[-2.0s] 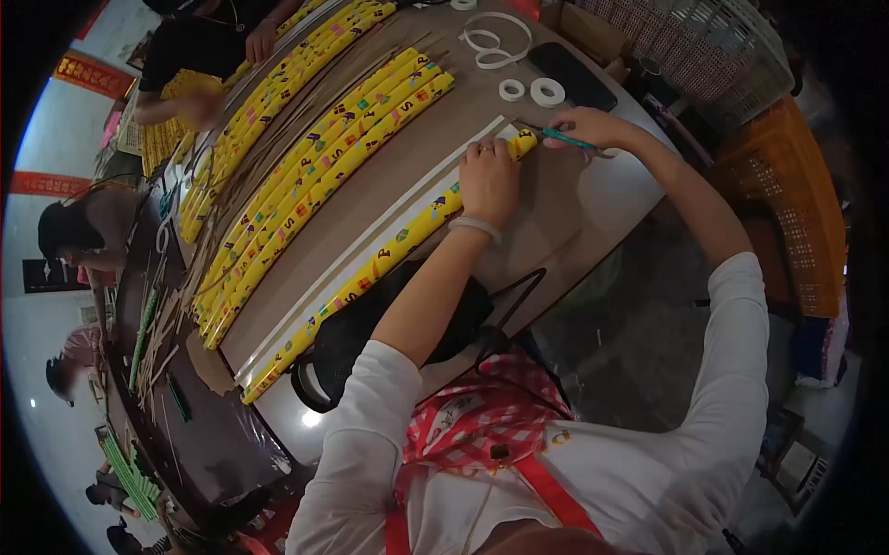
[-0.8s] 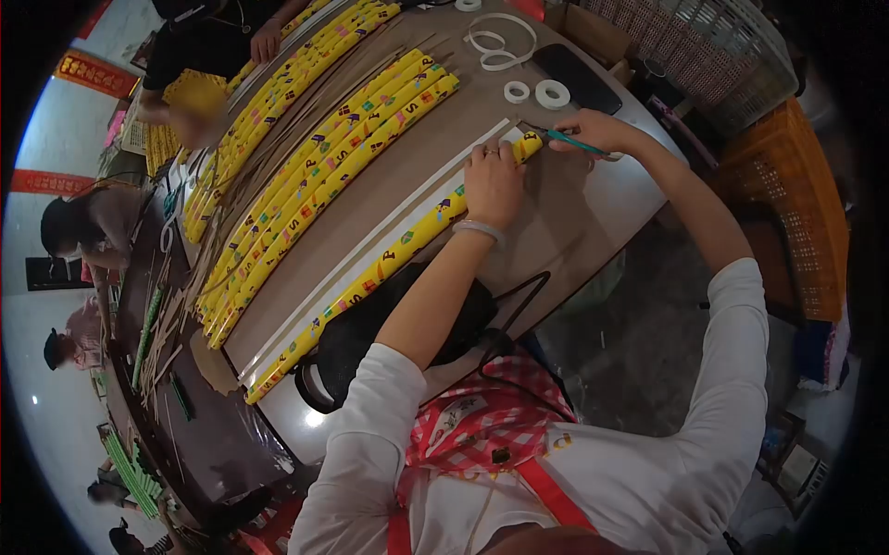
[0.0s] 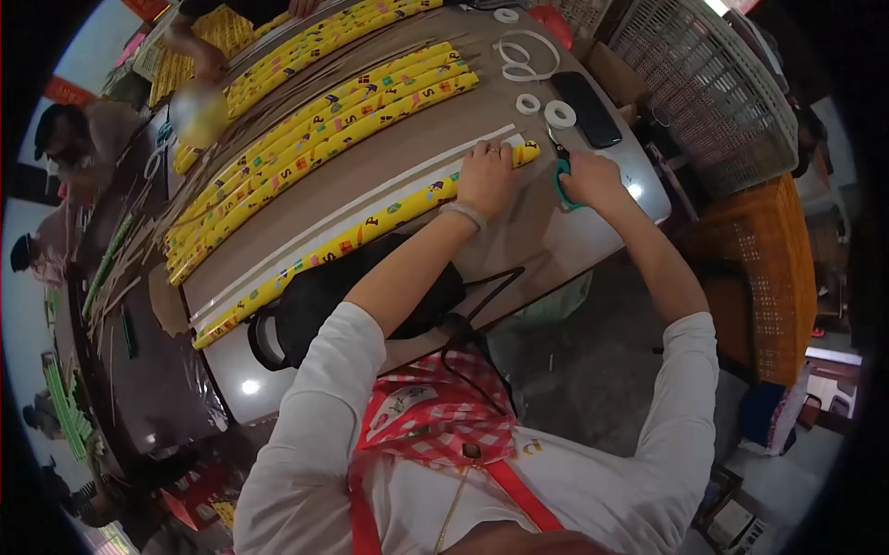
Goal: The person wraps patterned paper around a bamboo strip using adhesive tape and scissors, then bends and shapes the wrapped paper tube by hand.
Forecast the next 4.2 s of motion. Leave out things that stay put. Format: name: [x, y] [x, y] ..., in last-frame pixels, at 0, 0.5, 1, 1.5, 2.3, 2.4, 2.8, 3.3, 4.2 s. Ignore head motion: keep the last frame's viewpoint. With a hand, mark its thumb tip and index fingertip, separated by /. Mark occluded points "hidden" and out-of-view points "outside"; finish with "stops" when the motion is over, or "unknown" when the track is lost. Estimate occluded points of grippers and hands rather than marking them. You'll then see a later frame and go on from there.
yellow patterned paper tube: [361, 230] [365, 211] [368, 208] [359, 211] [345, 228] [345, 228] [343, 228] [335, 223] [339, 236]
teal-handled scissors: [563, 169] [558, 189] [558, 189] [558, 189] [558, 189] [558, 189] [558, 189] [558, 189] [551, 204]
left hand: [517, 173]/[505, 151] [517, 171]/[504, 153] [239, 279]/[237, 264] [223, 327]/[216, 315] [224, 338]/[217, 321] [224, 339]/[217, 318] [221, 337]/[206, 309] [222, 337]/[212, 324] [284, 227]/[284, 213]
right hand: [564, 179]/[579, 169] [520, 158]/[501, 132] [524, 162]/[508, 147] [513, 155]/[500, 141] [502, 158]/[487, 140] [503, 156]/[486, 139] [494, 158]/[480, 138] [498, 153]/[484, 135] [553, 207]/[551, 191]

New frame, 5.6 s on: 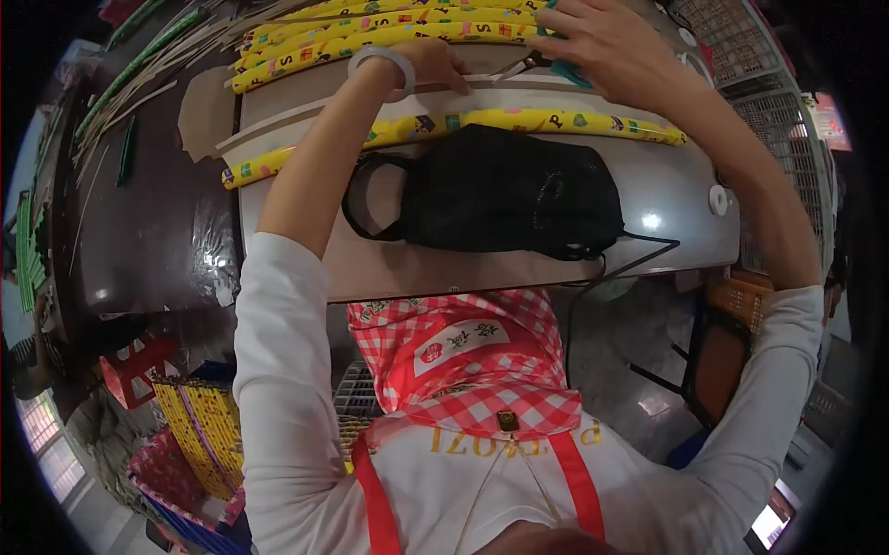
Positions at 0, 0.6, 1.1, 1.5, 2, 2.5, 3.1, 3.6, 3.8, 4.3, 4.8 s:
teal-handled scissors: hidden hidden hidden hidden hidden hidden hidden hidden [693, 138] [693, 198] [697, 198]
left hand: [469, 94]/[468, 83] [468, 95]/[472, 76] [470, 95]/[471, 76] [468, 95]/[470, 75] [469, 95]/[471, 75] [470, 96]/[469, 74] [472, 94]/[473, 72] [452, 84]/[452, 65] [457, 81]/[466, 69] [388, 117]/[388, 99] [318, 158]/[322, 123]

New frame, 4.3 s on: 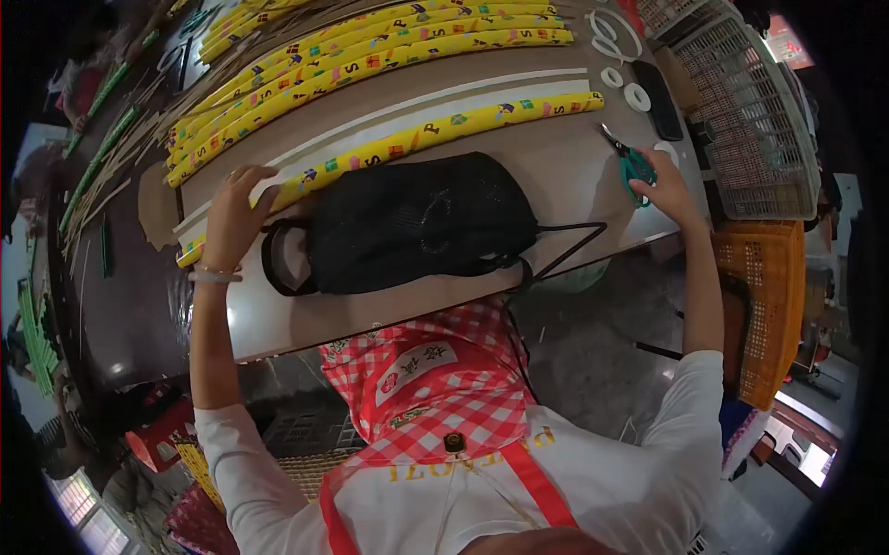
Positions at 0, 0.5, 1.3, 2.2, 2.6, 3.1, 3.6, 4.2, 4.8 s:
yellow patterned paper tube: [385, 148] [367, 153] [352, 159] [399, 153] [401, 159] [383, 164] [367, 161] [356, 157] [360, 160]
left hand: [274, 188]/[271, 173] [240, 234]/[235, 203] [238, 235]/[231, 225] [238, 241]/[227, 217] [237, 244]/[229, 223] [233, 241]/[231, 215] [242, 232]/[222, 213] stops
right hand: [637, 181]/[641, 150] [566, 118]/[548, 91] [558, 113]/[547, 93] [553, 116]/[553, 94] [553, 125]/[551, 103] [552, 123]/[552, 93] [553, 108]/[544, 88] [547, 108]/[541, 86] [550, 109]/[547, 90]

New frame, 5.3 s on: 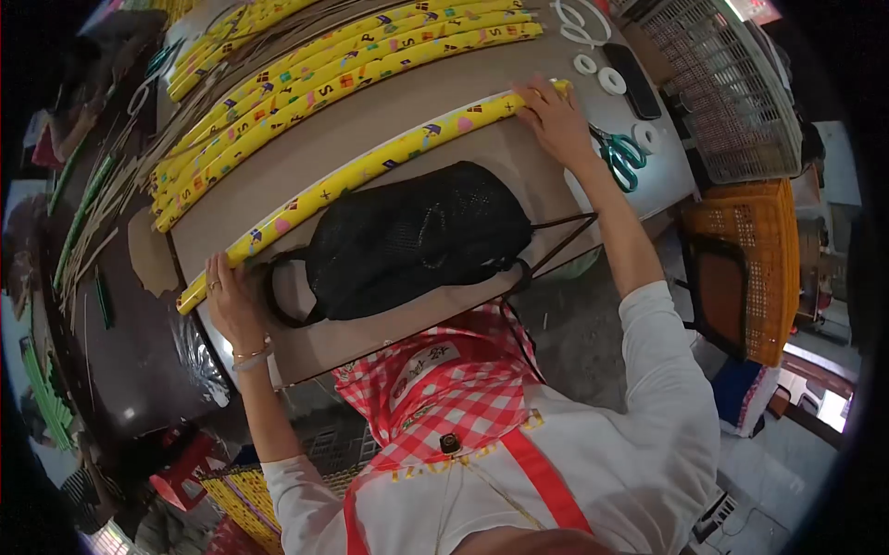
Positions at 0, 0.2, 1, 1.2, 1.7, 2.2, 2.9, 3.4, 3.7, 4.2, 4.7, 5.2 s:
yellow patterned paper tube: [364, 166] [373, 163] [367, 158] [363, 158] [350, 149] [352, 142] [355, 133] [346, 135] [331, 140] [356, 169] [347, 271] [337, 268]
left hand: [237, 267]/[221, 253] [238, 262]/[221, 251] [242, 258]/[219, 231] [242, 256]/[217, 224] [231, 230]/[213, 206] unknown
right hand: [521, 111]/[516, 86] [518, 108]/[515, 83] [526, 104]/[518, 82] [523, 102]/[514, 79] [518, 86]/[507, 63] [604, 144]/[608, 129] [504, 115]/[503, 76] [541, 62]/[558, 53] [539, 60]/[559, 42] [704, 202]/[749, 158] [699, 283]/[723, 255] [660, 264]/[677, 235]

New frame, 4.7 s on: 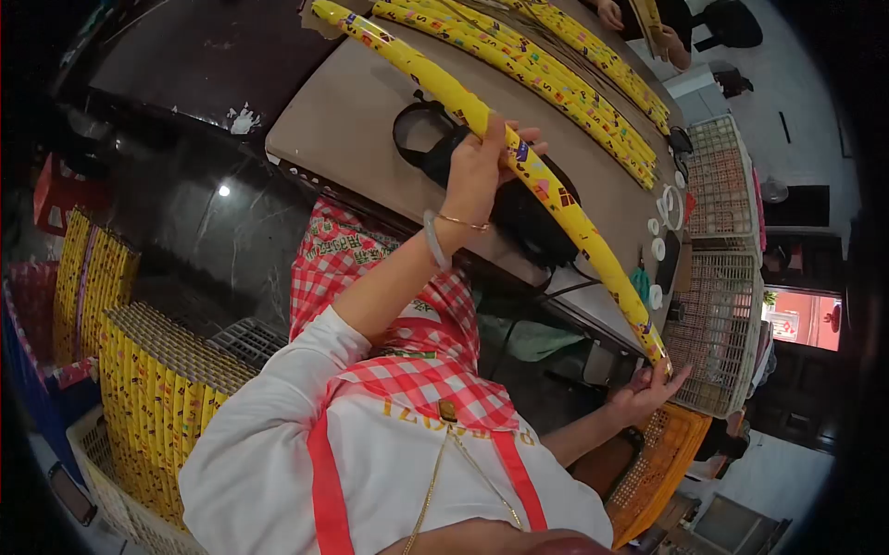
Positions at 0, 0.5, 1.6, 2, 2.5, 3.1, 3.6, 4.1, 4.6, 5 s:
yellow patterned paper tube: [517, 153] [498, 149] [436, 125] [434, 128] [423, 140] [402, 138] [390, 132] [388, 134] [370, 129] [377, 103]
left hand: [496, 116]/[519, 131] [507, 124]/[495, 110] [446, 133]/[436, 105] [441, 149]/[446, 116] [396, 120]/[424, 111] [391, 106]/[399, 105] [373, 99]/[384, 99] [366, 99]/[380, 101] [338, 92]/[357, 93] [339, 69]/[357, 68]
right hand: [660, 364]/[682, 357] [639, 341]/[651, 341] [454, 206]/[468, 165] [447, 205]/[462, 162] [432, 202]/[448, 159] [401, 194]/[427, 148] [542, 217]/[500, 221] [606, 311]/[570, 290] [558, 207]/[583, 165] [525, 184]/[536, 142]

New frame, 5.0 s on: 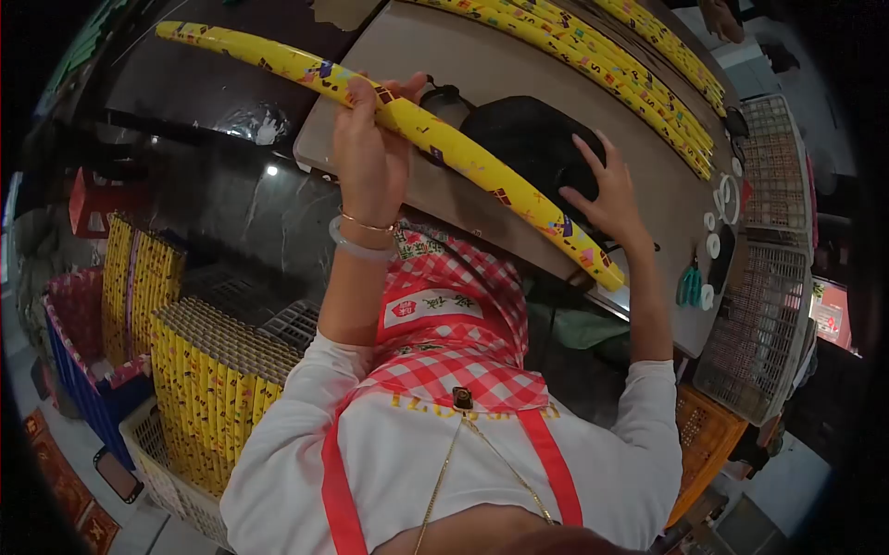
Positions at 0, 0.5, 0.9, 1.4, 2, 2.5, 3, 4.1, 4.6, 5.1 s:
yellow patterned paper tube: [399, 114] [428, 116] [432, 119] [443, 125] [434, 133] [396, 122] [399, 154] [376, 184] [364, 175] [370, 168]
left hand: [347, 83]/[371, 74] [393, 79]/[408, 72] [401, 87]/[410, 77] [413, 94]/[421, 83] [395, 98]/[415, 93] [333, 88]/[363, 80] [505, 233]/[502, 199] [365, 166]/[361, 154] [308, 172]/[348, 151] [386, 201]/[404, 186]
right hand: [574, 184]/[585, 137] [512, 168]/[493, 171] [492, 193]/[500, 173] [471, 182]/[489, 148] [478, 206]/[488, 153] [542, 278]/[538, 233] [524, 283]/[520, 240] [530, 323]/[531, 282] [534, 332]/[535, 294] [496, 331]/[493, 287]

